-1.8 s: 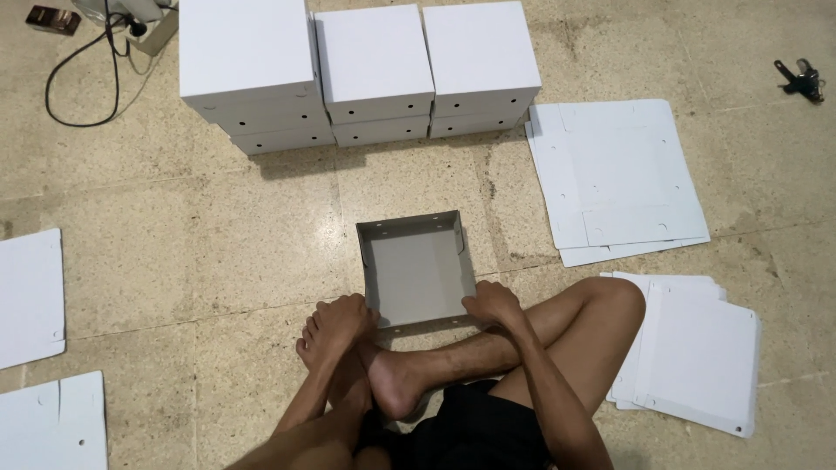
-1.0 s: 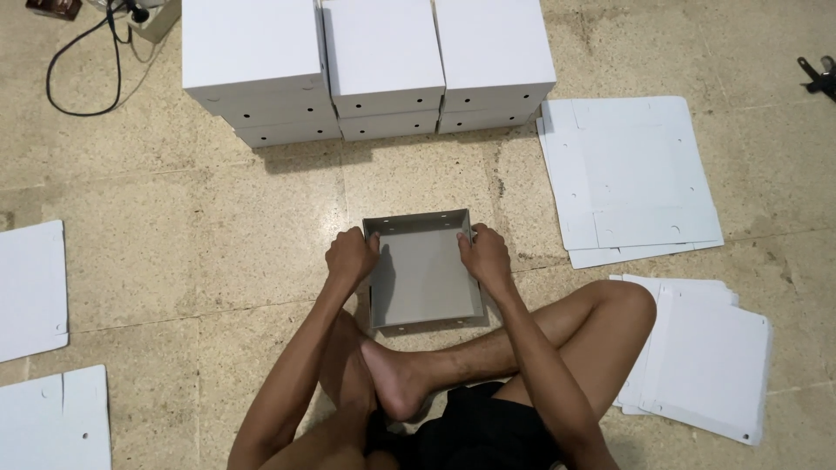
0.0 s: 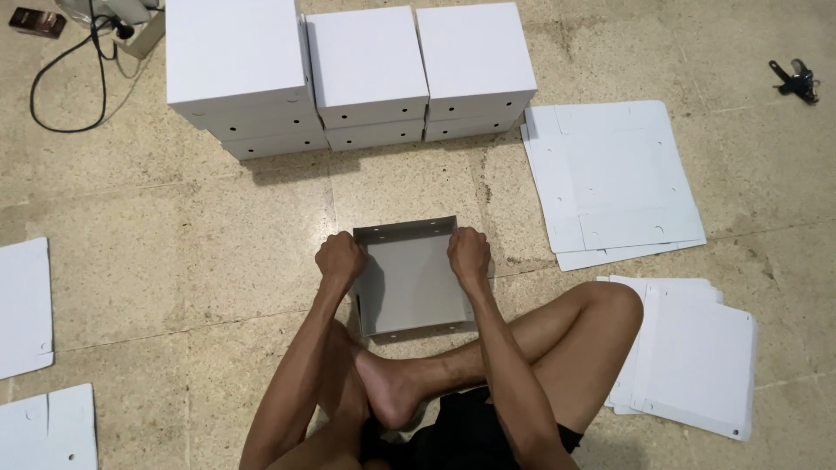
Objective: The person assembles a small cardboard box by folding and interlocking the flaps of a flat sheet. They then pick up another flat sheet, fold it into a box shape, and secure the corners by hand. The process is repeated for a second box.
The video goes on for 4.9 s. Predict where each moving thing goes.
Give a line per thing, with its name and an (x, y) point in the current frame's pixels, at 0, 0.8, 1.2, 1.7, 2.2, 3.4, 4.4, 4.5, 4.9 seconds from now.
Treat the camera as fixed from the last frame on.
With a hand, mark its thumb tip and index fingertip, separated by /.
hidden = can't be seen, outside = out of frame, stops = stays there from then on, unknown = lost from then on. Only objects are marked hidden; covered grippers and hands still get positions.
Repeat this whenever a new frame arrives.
open gray cardboard box: (411, 277) (413, 280) (412, 280) (414, 282) (413, 280) (392, 267) (376, 232) stops
left hand: (355, 244)/(350, 250) (361, 246)/(354, 255) (356, 244)/(354, 259) (358, 245)/(356, 259) (358, 244)/(355, 254) (352, 298)/(345, 292) (366, 261)/(351, 238) (383, 262)/(372, 237) (439, 319)/(454, 296)
right hand: (460, 233)/(456, 248) (459, 236)/(455, 249) (459, 233)/(454, 249) (462, 235)/(454, 251) (461, 232)/(456, 247) (457, 277)/(454, 271) (650, 300)/(648, 283) (682, 323)/(688, 310) (706, 389)/(743, 395)

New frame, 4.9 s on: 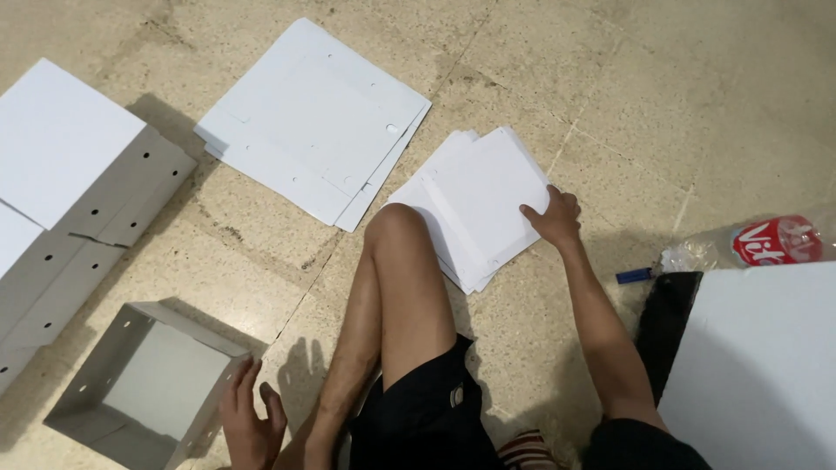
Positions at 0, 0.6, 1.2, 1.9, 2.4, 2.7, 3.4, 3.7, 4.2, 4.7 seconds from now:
open gray cardboard box: (148, 388) (148, 388) (148, 388) (148, 388) (148, 388) (148, 388) (148, 388) (148, 388) (178, 388) outside
white and gray cardboard lid sheet: (489, 198) (489, 198) (489, 198) (502, 192) (521, 197) (533, 208) (488, 221) (422, 221) (270, 240) (203, 325)
left hand: (268, 391)/(257, 365) (266, 398)/(267, 372) (278, 380)/(279, 355) (469, 250)/(463, 236) (490, 237)/(451, 231) (489, 230)/(450, 231) (422, 245)/(426, 243) (276, 298)/(275, 279) (145, 455)/(142, 446) outside
right hand: (524, 210)/(551, 188) (522, 213)/(554, 190) (522, 211)/(559, 194) (544, 199)/(572, 193) (573, 213)/(574, 219) (591, 226)/(586, 221) (549, 245)/(531, 236) (489, 235)/(469, 225) (342, 247)/(357, 248) (264, 335)/(216, 342)

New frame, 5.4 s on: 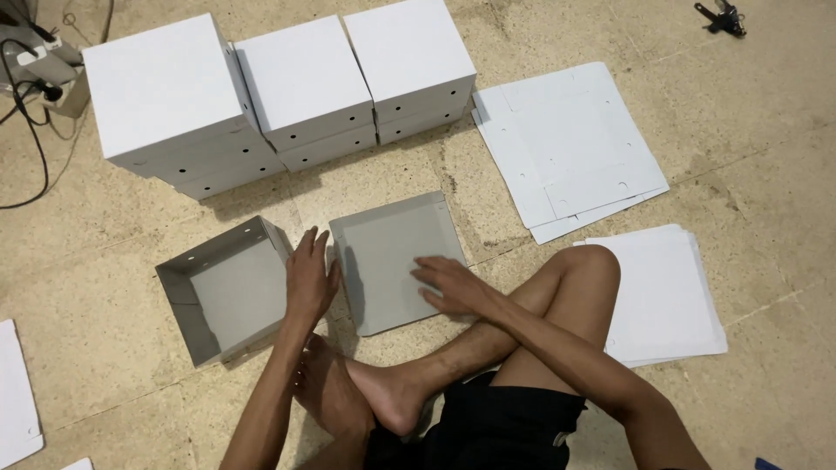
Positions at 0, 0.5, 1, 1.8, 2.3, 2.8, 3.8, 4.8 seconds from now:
left hand: (332, 263)/(325, 234) (345, 239)/(329, 229) (345, 237)/(338, 219) (342, 227)/(342, 225) (347, 225)/(349, 214) (354, 243)/(353, 240) (374, 254)/(379, 227) (375, 274)/(359, 271)
right hand: (422, 294)/(415, 276) (434, 210)/(443, 197) (422, 214)/(424, 199) (422, 216)/(423, 203) (427, 205)/(421, 200) (433, 217)/(425, 211) (410, 233)/(415, 213) (385, 220)/(386, 209)

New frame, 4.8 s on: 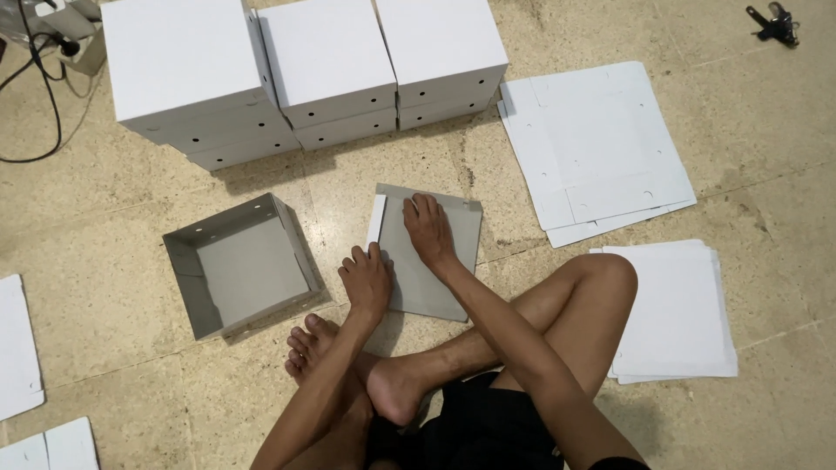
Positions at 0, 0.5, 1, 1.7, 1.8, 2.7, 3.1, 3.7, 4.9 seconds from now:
white and gray cardboard lid sheet: (421, 253) (420, 252) (422, 252) (423, 252) (422, 253) (422, 256) (422, 261) stops
left hand: (390, 263)/(374, 259) (375, 211)/(358, 201) (366, 206)/(360, 199) (367, 213)/(370, 205) (368, 213)/(371, 207) (371, 206)/(372, 200) (368, 214)/(374, 209) (368, 235)/(373, 225) (402, 250)/(413, 217)
right hand: (405, 209)/(407, 198) (403, 214)/(403, 208) (461, 193)/(464, 197) (464, 209)/(455, 199) (463, 211)/(455, 201) (453, 200)/(449, 191) (456, 207)/(454, 204) (461, 226)/(454, 212) (416, 234)/(417, 211)

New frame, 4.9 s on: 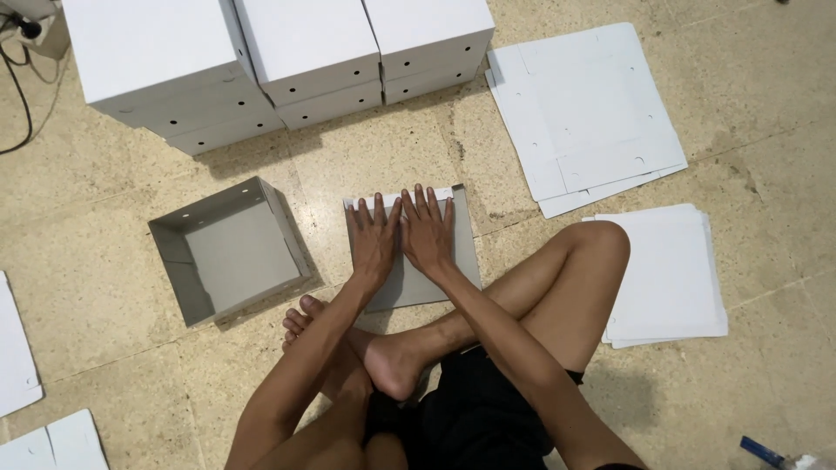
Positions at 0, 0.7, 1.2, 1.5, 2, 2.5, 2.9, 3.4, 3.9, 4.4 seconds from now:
left hand: (390, 234)/(399, 199) (383, 231)/(393, 191) (382, 227)/(395, 188) (383, 228)/(392, 191) (367, 266)/(356, 243) (352, 220)/(329, 201) (348, 222)/(341, 200) (344, 205)/(345, 204) (341, 209)/(344, 201) (349, 230)/(353, 224)
right hand: (402, 217)/(403, 192) (403, 208)/(410, 184) (398, 206)/(404, 180) (398, 216)/(402, 190) (376, 215)/(372, 187) (385, 225)/(384, 199) (427, 198)/(442, 175) (424, 196)/(426, 185) (425, 189)/(423, 181) (437, 207)/(430, 199)

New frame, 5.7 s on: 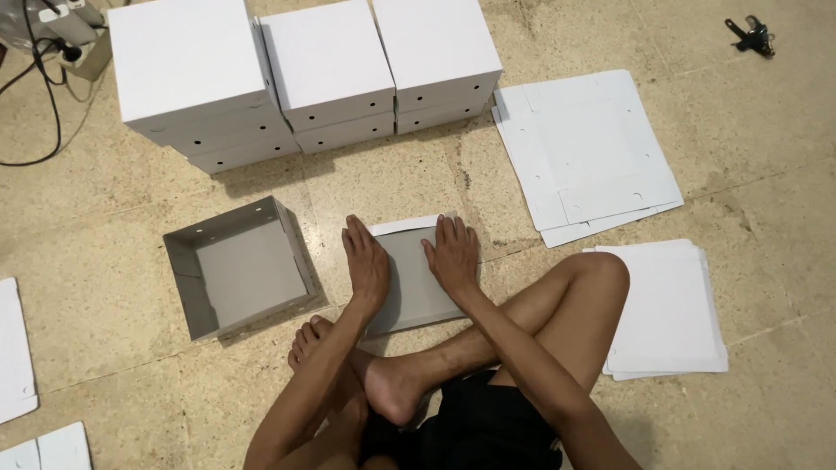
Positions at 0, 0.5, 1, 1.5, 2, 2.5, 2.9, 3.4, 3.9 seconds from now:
white and gray cardboard lid sheet: (415, 273) (411, 259) (426, 256) (425, 258) (425, 258) (426, 264) (422, 266) stops
left hand: (372, 254)/(362, 230) (386, 249)/(383, 225) (388, 245)/(369, 244) (367, 220)/(362, 220) (371, 217)/(370, 212) (370, 236)/(376, 221) (391, 252)/(398, 223) (393, 253)/(398, 227) (387, 255)/(390, 233)
right hand: (423, 239)/(439, 219) (407, 215)/(409, 189) (410, 217)/(416, 197) (454, 201)/(459, 196) (455, 207)/(451, 198) (461, 223)/(452, 206) (433, 234)/(439, 212) (417, 245)/(422, 222) (437, 235)/(439, 206)

